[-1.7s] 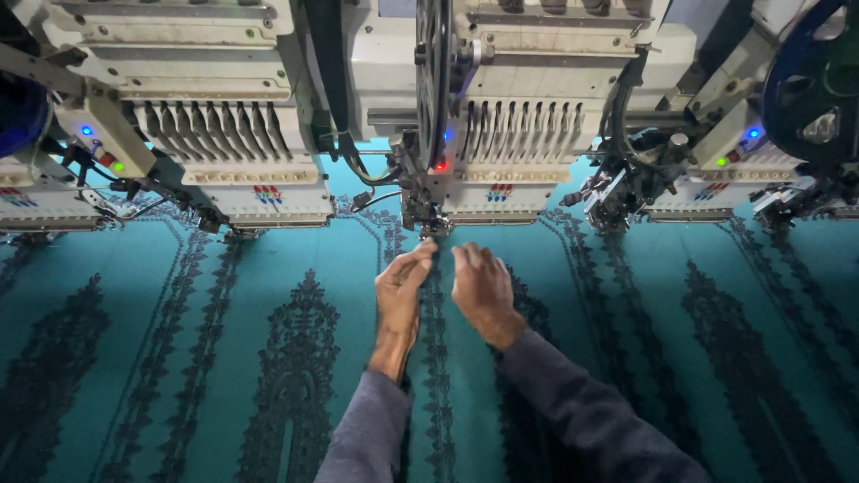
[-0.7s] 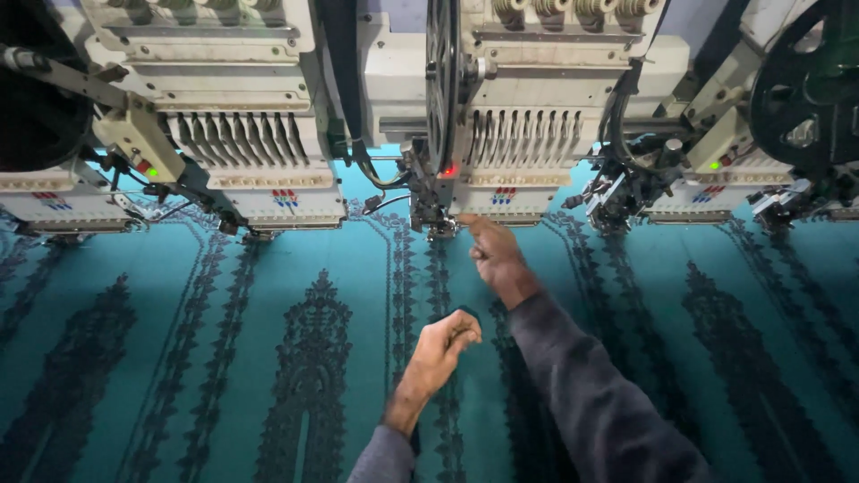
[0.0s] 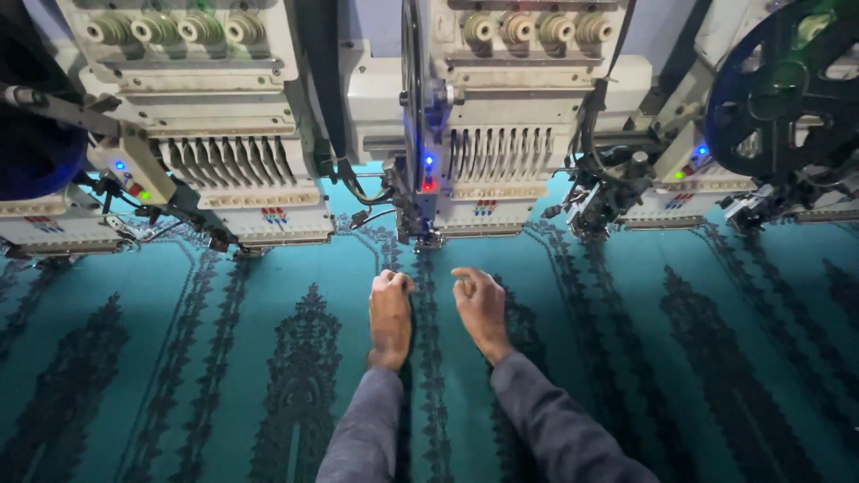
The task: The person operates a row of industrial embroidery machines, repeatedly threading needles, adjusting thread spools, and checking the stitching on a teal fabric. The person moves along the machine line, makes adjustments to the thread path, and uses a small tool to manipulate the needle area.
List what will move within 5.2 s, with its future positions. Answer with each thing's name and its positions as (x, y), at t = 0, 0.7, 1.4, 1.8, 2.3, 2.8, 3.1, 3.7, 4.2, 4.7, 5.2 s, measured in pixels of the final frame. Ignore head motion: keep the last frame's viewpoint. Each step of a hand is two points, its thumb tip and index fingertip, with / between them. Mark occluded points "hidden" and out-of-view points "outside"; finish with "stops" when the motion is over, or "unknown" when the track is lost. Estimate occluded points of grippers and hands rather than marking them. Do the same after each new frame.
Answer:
left hand: (408, 285)/(411, 282) (439, 386)/(445, 385) outside outside unknown
right hand: (460, 282)/(451, 273) (445, 389)/(440, 354) outside outside unknown

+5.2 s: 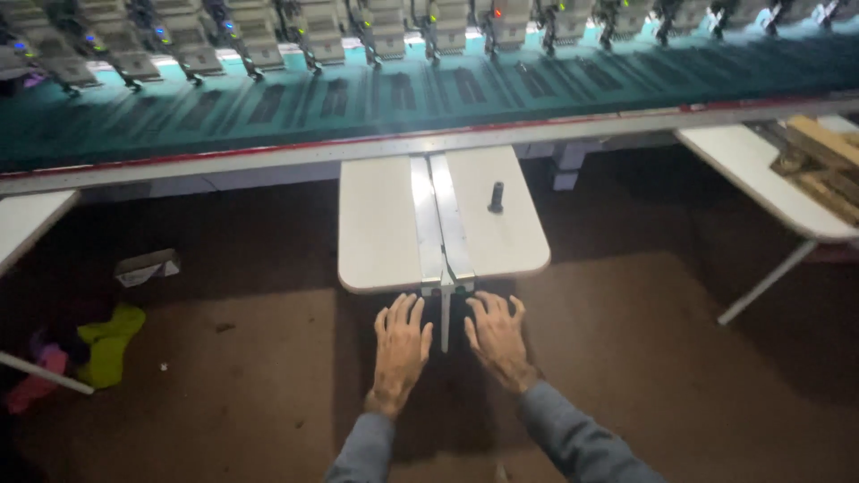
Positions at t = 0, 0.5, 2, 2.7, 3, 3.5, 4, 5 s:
left hand: (432, 324)/(422, 302) (442, 326)/(435, 301) (438, 315)/(430, 292) (452, 277)/(445, 245) (506, 267)/(500, 235) (656, 238)/(655, 206) (843, 226)/(851, 196) outside
right hand: (466, 319)/(468, 303) (460, 321)/(461, 302) (448, 305)/(453, 289) (473, 269)/(480, 251) (530, 258)/(541, 241) (689, 220)/(697, 209) outside outside

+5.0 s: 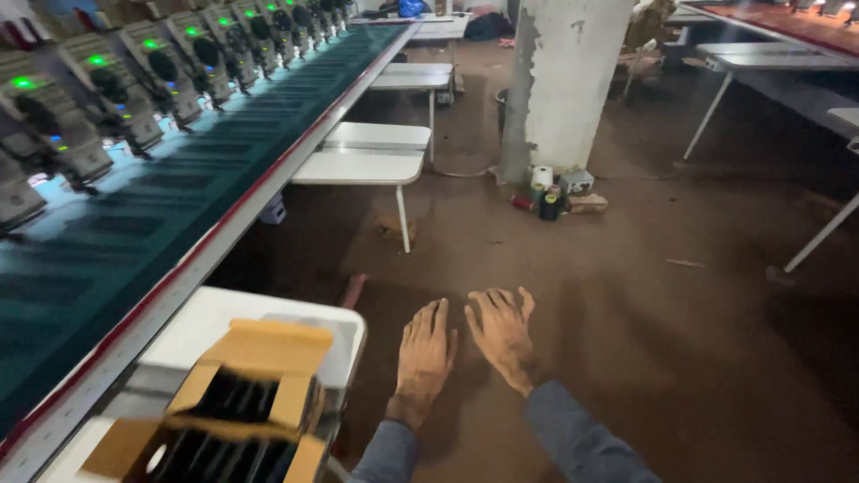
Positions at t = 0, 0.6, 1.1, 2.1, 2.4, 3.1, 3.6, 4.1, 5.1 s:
left hand: (453, 331)/(444, 303) (409, 409)/(395, 374) (267, 319)/(234, 296) outside outside outside outside outside outside
right hand: (467, 307)/(472, 298) (438, 390)/(444, 358) (263, 298)/(262, 280) outside outside outside outside outside outside

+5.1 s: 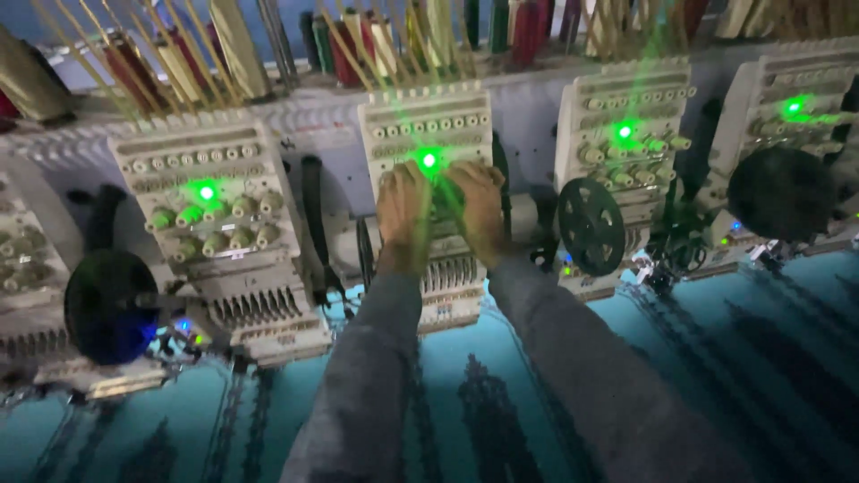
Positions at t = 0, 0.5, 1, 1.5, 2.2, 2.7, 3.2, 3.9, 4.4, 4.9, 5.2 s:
left hand: (409, 172)/(410, 177) (426, 132)/(433, 120) (428, 119)/(428, 112) (420, 129)/(432, 115) (436, 117)/(439, 109) (437, 107)/(437, 112) (440, 114)/(441, 111) (439, 109)/(442, 112) (443, 111)/(445, 113) (438, 112)/(442, 114) (434, 112)/(438, 108)
right hand: (441, 185)/(442, 170) (434, 187)/(437, 179) (435, 194)/(442, 180) (435, 194)/(440, 169) (443, 187)/(447, 161) (438, 183)/(451, 147) (442, 191)/(460, 149) stops

